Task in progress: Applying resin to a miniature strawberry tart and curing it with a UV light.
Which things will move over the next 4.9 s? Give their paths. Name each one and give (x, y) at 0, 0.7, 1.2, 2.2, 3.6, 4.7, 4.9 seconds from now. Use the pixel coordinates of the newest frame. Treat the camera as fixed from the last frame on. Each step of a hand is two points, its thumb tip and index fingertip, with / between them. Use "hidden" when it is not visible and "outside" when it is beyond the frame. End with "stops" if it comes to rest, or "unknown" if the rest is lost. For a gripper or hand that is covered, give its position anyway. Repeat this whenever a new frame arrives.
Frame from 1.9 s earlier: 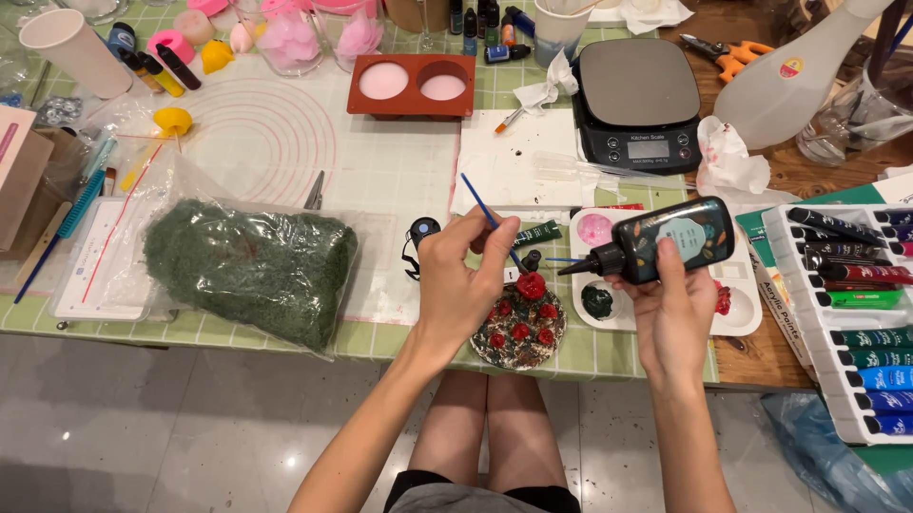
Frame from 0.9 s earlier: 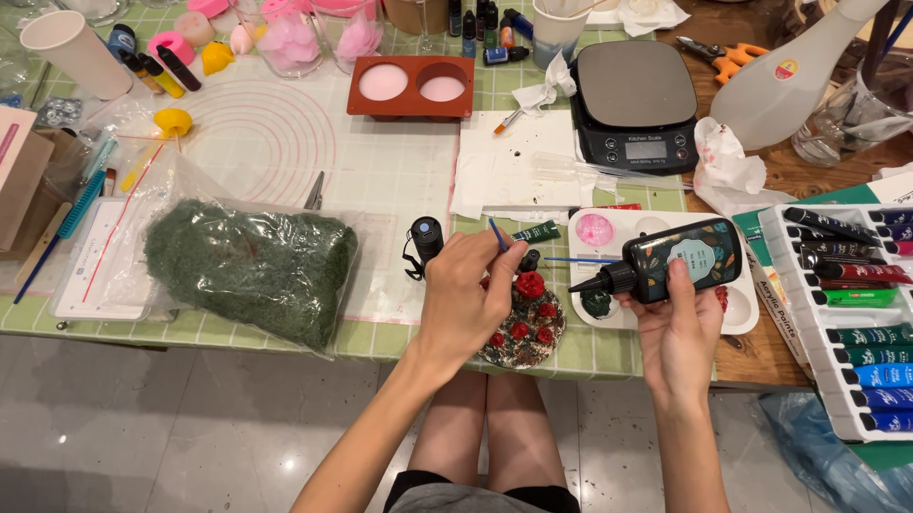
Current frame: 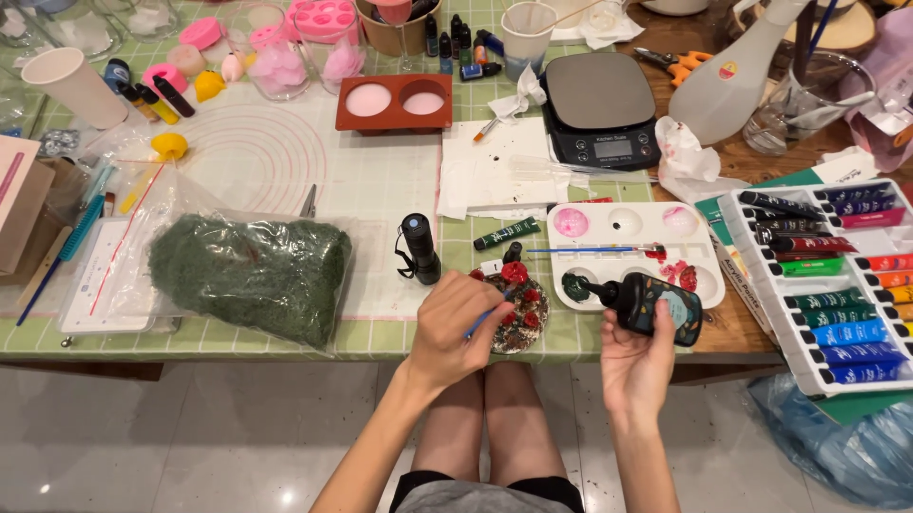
black resin bottle with patterned label: (653, 306) (628, 304) (627, 306) (573, 262) (632, 286) (629, 303) (630, 303)
thin blue paintbrush: (485, 316) (433, 305) (420, 310) (402, 319) (400, 317) (411, 317) (457, 313)
left hand: (508, 304)/(499, 305) (454, 295)/(453, 299) (435, 299)/(433, 301) (419, 307)/(420, 308) (417, 304)/(421, 305) (432, 307)/(436, 307) (473, 307)/(465, 308)
right hand: (665, 305)/(640, 293) (637, 303)/(617, 292) (632, 306)/(618, 291) (553, 267)/(560, 265) (630, 286)/(617, 283) (635, 304)/(623, 290) (633, 306)/(621, 292)

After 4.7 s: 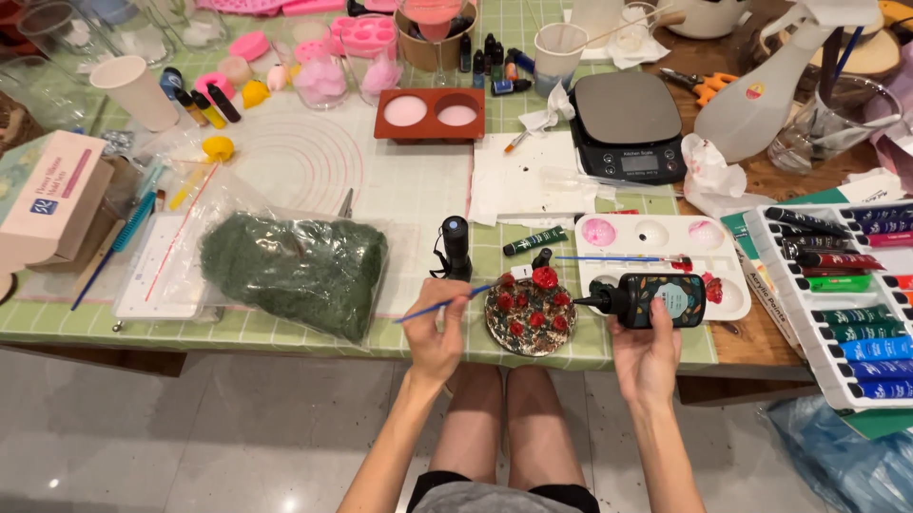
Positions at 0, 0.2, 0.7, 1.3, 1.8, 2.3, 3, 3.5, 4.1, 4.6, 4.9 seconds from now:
thin blue paintbrush: (445, 302) (490, 299) (538, 246) (528, 221) (508, 240) (486, 251) (460, 276) (470, 277) (466, 282) (508, 257) (516, 240)
left hand: (465, 293)/(468, 294) (505, 294)/(498, 294) (537, 258)/(535, 247) (534, 232)/(524, 230) (518, 240)/(508, 239) (496, 247)/(492, 256) (474, 269)/(476, 272) (483, 274)/(483, 278) (484, 277)/(483, 283) (522, 254)/(509, 266) (529, 237)/(508, 256)

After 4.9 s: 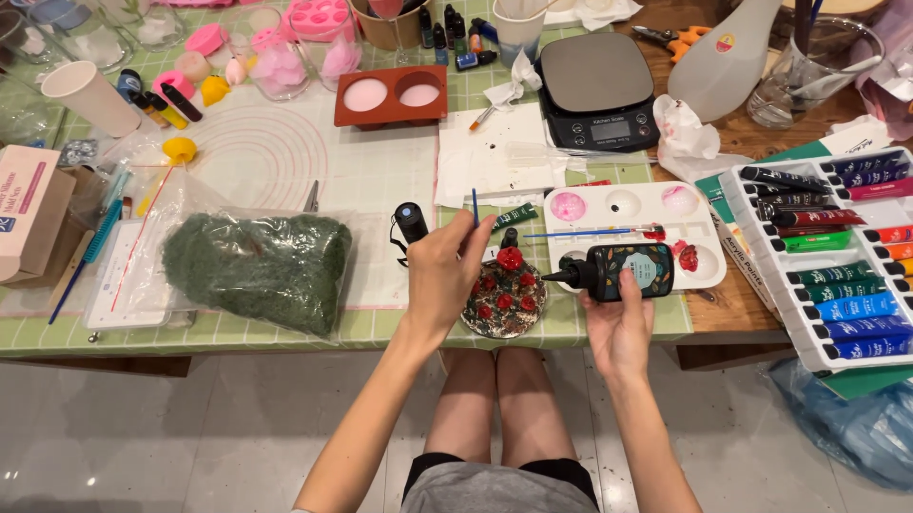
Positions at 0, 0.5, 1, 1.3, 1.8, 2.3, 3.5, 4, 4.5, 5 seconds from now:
black resin bottle with patterned label: (625, 271) (628, 270) (640, 247) (632, 242) (626, 240) (625, 240) (638, 267) stops
thin blue paintbrush: (476, 224) (455, 234) (459, 260) (462, 264) (467, 264) (473, 264) (489, 262) (504, 234) (517, 210) (495, 213)
left hand: (489, 220)/(470, 242) (462, 224)/(461, 230) (472, 257)/(477, 260) (477, 260)/(481, 265) (483, 262)/(485, 266) (488, 262)/(491, 266) (511, 264)/(507, 263) (524, 233)/(518, 232) (534, 214)/(518, 227) (515, 211)/(498, 235)
right hand: (628, 273)/(617, 259) (631, 270)/(619, 259) (624, 252)/(632, 235) (613, 248)/(620, 237) (605, 247)/(613, 235) (605, 246)/(614, 235) (638, 265)/(626, 261) stops

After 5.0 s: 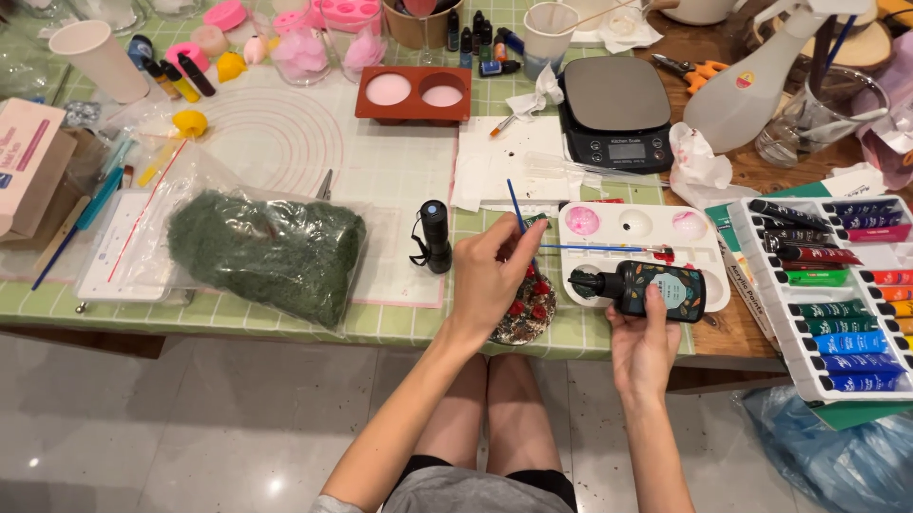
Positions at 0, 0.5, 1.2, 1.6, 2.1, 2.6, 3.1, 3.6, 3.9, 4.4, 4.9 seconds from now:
thin blue paintbrush: (521, 225) (527, 249) (537, 250) (533, 251) (523, 251) (514, 257) (525, 250) (511, 232) (532, 261) (465, 260) (486, 261)
left hand: (541, 226)/(521, 248) (545, 248)/(521, 268) (550, 250)/(526, 272) (550, 248)/(527, 271) (544, 245)/(536, 254) (530, 249)/(522, 262) (544, 247)/(535, 251) (530, 231)/(519, 242) (550, 269)/(546, 266) (482, 262)/(484, 268) (501, 264)/(493, 267)

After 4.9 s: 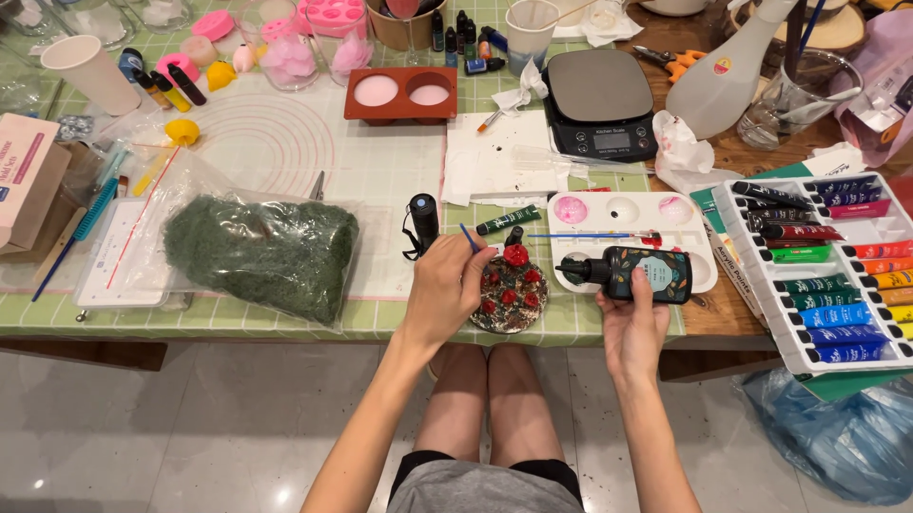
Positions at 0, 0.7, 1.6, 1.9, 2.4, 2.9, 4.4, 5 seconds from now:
black resin bottle with patterned label: (642, 275) (642, 275) (642, 274) (641, 275) (642, 276) (641, 276) (628, 251) (589, 234)
thin blue paintbrush: (475, 248) (473, 248) (475, 251) (470, 251) (479, 262) (478, 255) (415, 251) (389, 277)
left hand: (489, 250)/(482, 253) (489, 252)/(485, 255) (491, 251)/(484, 255) (485, 248)/(479, 255) (492, 260)/(487, 263) (492, 256)/(484, 261) (433, 239)/(443, 251) (399, 263)/(414, 272)
right hand: (642, 273)/(632, 267) (641, 272)/(630, 268) (642, 273)/(629, 270) (642, 274)/(630, 268) (641, 274)/(630, 270) (641, 273)/(630, 268) (623, 252)/(618, 241) (570, 245)/(576, 236)

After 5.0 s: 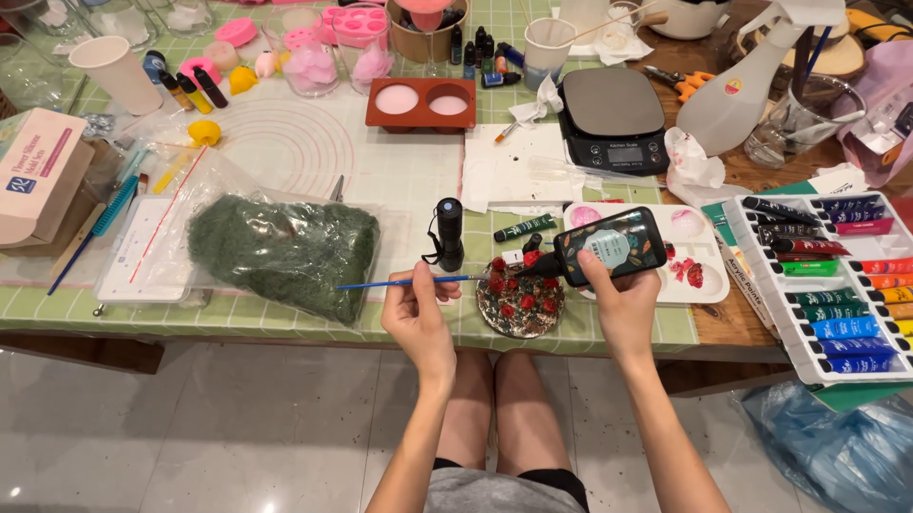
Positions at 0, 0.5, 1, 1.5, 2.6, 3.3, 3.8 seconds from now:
black resin bottle with patterned label: (605, 247) (591, 243) (602, 242) (655, 261) (664, 279) (650, 239) (557, 161)
thin blue paintbrush: (409, 282) (410, 279) (444, 276) (491, 277) (498, 275) (486, 269) (477, 270)
left hand: (420, 268)/(434, 278) (421, 266)/(433, 276) (465, 266)/(470, 276) (511, 272)/(503, 277) (515, 269)/(508, 276) (504, 263)/(501, 267) (499, 263)/(493, 270)
right hand: (586, 256)/(592, 247) (572, 256)/(580, 248) (585, 252)/(590, 246) (640, 264)/(647, 249) (683, 280)/(653, 273) (669, 243)/(629, 231) (572, 169)/(529, 176)

